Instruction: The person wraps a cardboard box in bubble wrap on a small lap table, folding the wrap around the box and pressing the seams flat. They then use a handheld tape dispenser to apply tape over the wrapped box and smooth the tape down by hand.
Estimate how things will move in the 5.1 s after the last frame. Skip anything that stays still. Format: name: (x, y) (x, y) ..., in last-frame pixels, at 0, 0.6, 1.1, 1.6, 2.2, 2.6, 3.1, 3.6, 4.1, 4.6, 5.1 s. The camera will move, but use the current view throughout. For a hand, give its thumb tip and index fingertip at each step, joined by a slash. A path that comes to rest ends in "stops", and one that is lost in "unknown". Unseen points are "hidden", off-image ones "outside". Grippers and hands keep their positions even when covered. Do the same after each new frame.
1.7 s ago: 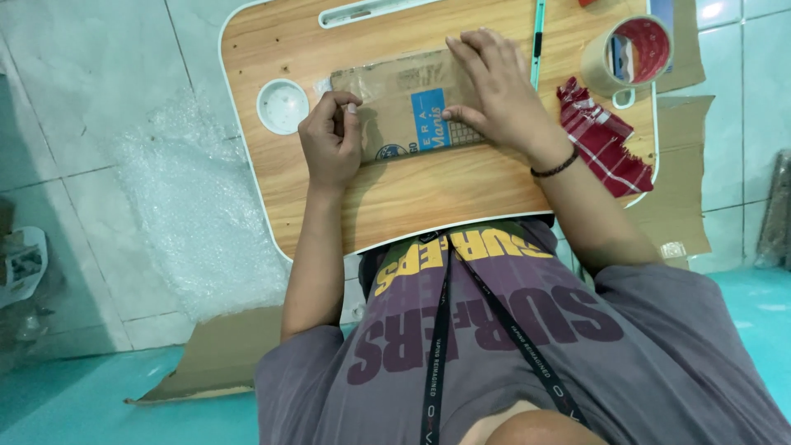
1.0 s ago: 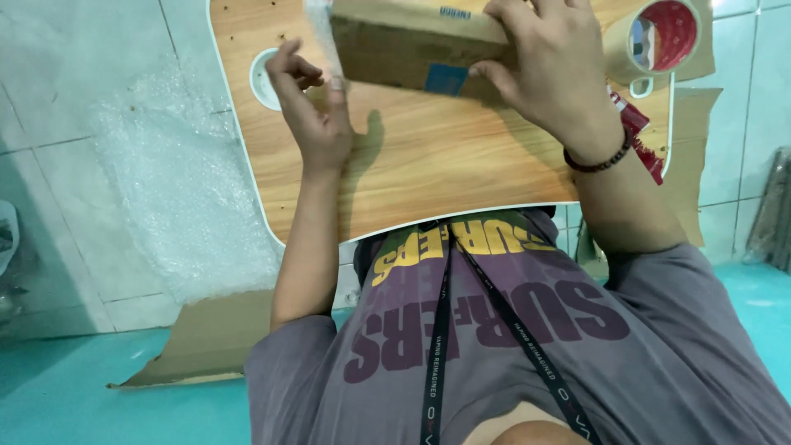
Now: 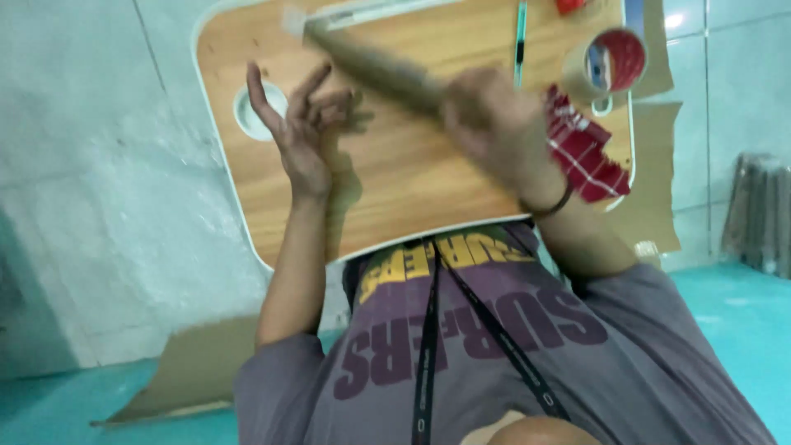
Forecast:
flat cardboard box with blue label: (389, 74) (485, 57) (477, 66) (400, 118) (401, 150) (404, 151) (406, 134) (407, 135) (421, 136) stops
green utility knife: (520, 49) (520, 49) (520, 49) (520, 49) (520, 49) (520, 49) (517, 57) (516, 54) (510, 62) (512, 55) (510, 55)
left hand: (287, 126)/(257, 83) (391, 125)/(382, 101) (418, 129)/(420, 103) (379, 126)/(337, 83) (403, 189)/(370, 133) (399, 203)/(364, 135) (423, 196)/(360, 131) (345, 182)/(356, 111) (383, 187)/(378, 103) stops
right hand: (447, 117)/(452, 97) (542, 32)/(561, 29) (529, 57)/(540, 46) (461, 148)/(456, 105) (493, 153)/(501, 144) (504, 122)/(517, 115) (503, 106)/(497, 88) (508, 98)/(516, 55) (508, 97)/(511, 66) (507, 95)/(510, 58) (508, 96)/(513, 58)

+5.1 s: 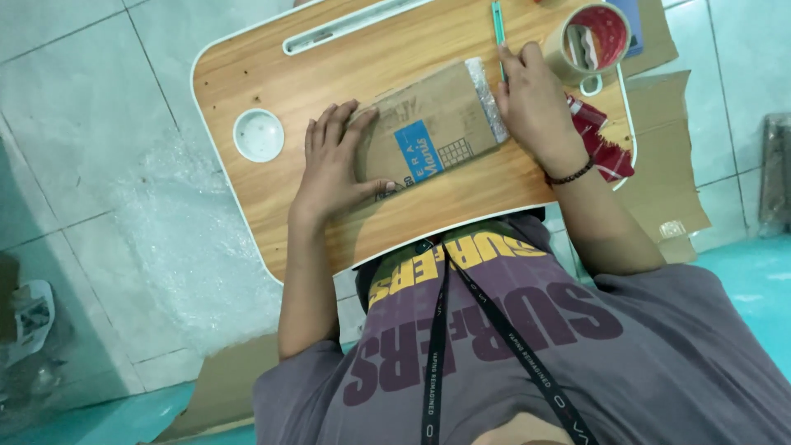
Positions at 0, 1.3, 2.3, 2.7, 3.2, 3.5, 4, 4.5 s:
green utility knife: (501, 43) (505, 55) (503, 48) (513, 42) (530, 44) (529, 39) (504, 54) (485, 38)
right hand: (505, 85)/(505, 46) (504, 89)/(506, 61) (508, 62)/(511, 54) (513, 41)/(519, 8) (555, 11)/outside (543, 11)/(526, 24) (500, 36)/(501, 35) (487, 48)/(497, 40)

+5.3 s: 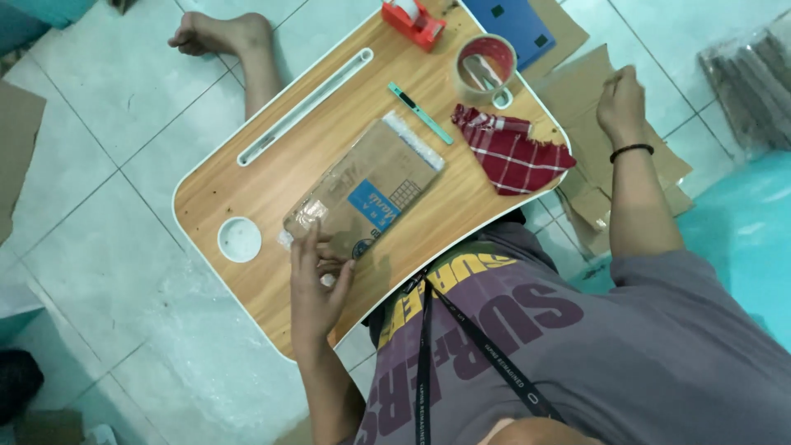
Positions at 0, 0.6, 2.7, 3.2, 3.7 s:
clear bubble wrap sheet: (204, 340) (204, 340) (211, 351) (200, 341) (174, 317)
left hand: (348, 263)/(315, 221) (312, 250)/(314, 233) (226, 295)/(217, 292) unknown
right hand: (618, 82)/(614, 90) (589, 170)/(590, 179) unknown

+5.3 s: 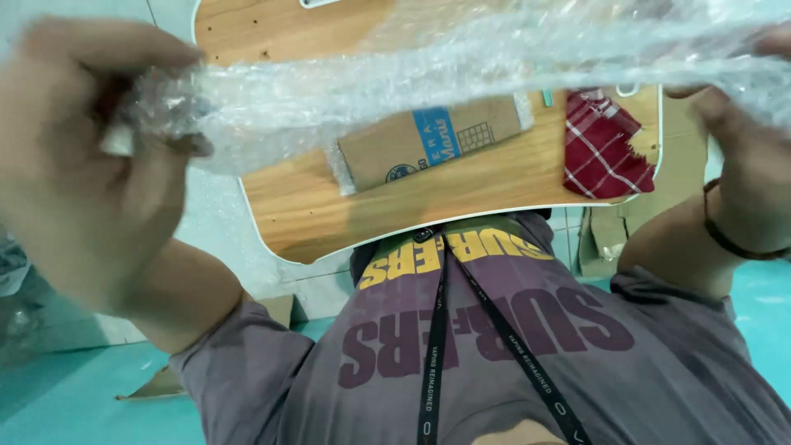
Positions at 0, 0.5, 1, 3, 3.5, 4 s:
flat cardboard box with blue label: (430, 133) (430, 133) (430, 133) (400, 124) (486, 66) (411, 97)
clear bubble wrap sheet: (445, 77) (413, 103) (407, 85) (344, 117) (388, 110) (372, 105)
left hand: (156, 119)/(164, 56) outside (318, 39)/outside (392, 139)/(347, 118) (394, 152)/(342, 111) (372, 131)/(343, 94)

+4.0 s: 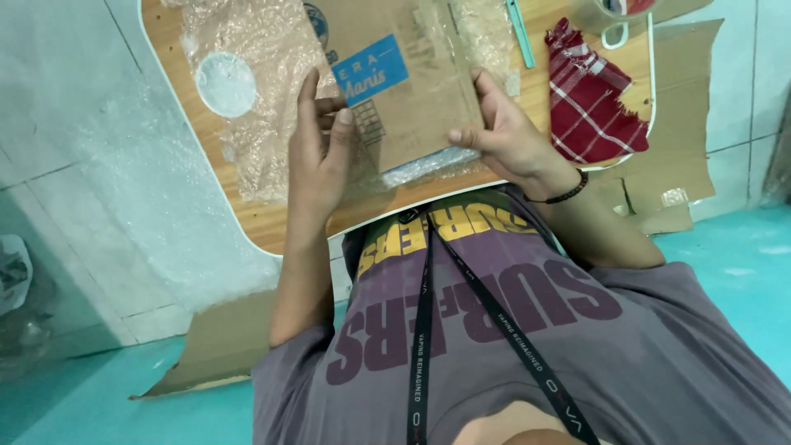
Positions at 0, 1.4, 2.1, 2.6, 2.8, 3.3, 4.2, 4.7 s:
flat cardboard box with blue label: (389, 68) (365, 77) (360, 115) (355, 29) (339, 52) (394, 63) (383, 76) (397, 75)
green utility knife: (518, 25) (519, 4) (542, 9) stops
clear bubble wrap sheet: (352, 80) (352, 80) (352, 80) (352, 80) (352, 80) (340, 81) (319, 83) (319, 88)
left hand: (349, 111)/(315, 72) (349, 102)/(314, 62) (154, 92)/(244, 42) (328, 84)/(264, 49) (292, 75)/(242, 13) (366, 73)/(329, 17) (379, 69)/(317, 22) (369, 68)/(328, 19)
right hand: (453, 140)/(447, 74) (499, 57)/(519, 25) (490, 94)/(460, 66) (435, 168)/(428, 149) (479, 66)/(508, 25) (489, 60)/outside (425, 76)/(422, 10) (425, 85)/outside

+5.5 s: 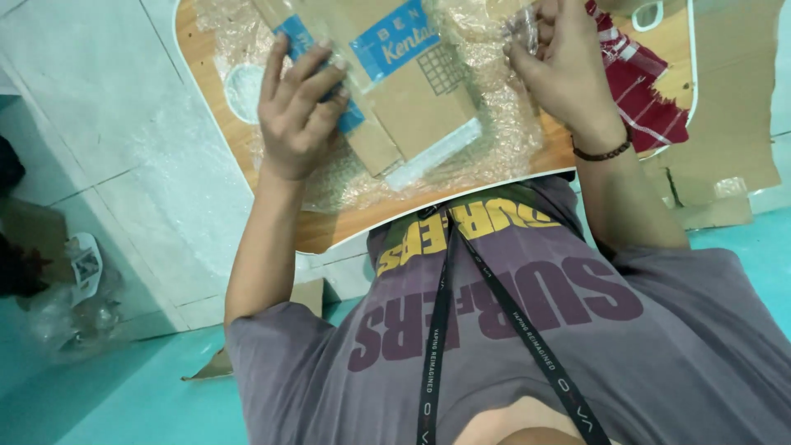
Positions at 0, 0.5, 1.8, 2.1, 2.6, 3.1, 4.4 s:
flat cardboard box with blue label: (377, 62) (406, 66) (390, 63) (390, 64) (370, 69) (425, 79) (435, 70)
clear bubble wrap sheet: (371, 93) (372, 94) (382, 87) (379, 88) (386, 99) (371, 85) (346, 90)
left hand: (352, 84)/(344, 96) (382, 84)/(373, 89) (404, 66)/(323, 17) (417, 77)/(327, 32) (331, 54)/(369, 12) (457, 69)/(474, 66) (431, 82)/(352, 28)
right hand: (513, 47)/(527, 3) (499, 52)/(503, 2) (510, 44)/(526, 8) (511, 42)/(526, 6) (514, 35)/outside (517, 39)/outside (459, 58)/outside

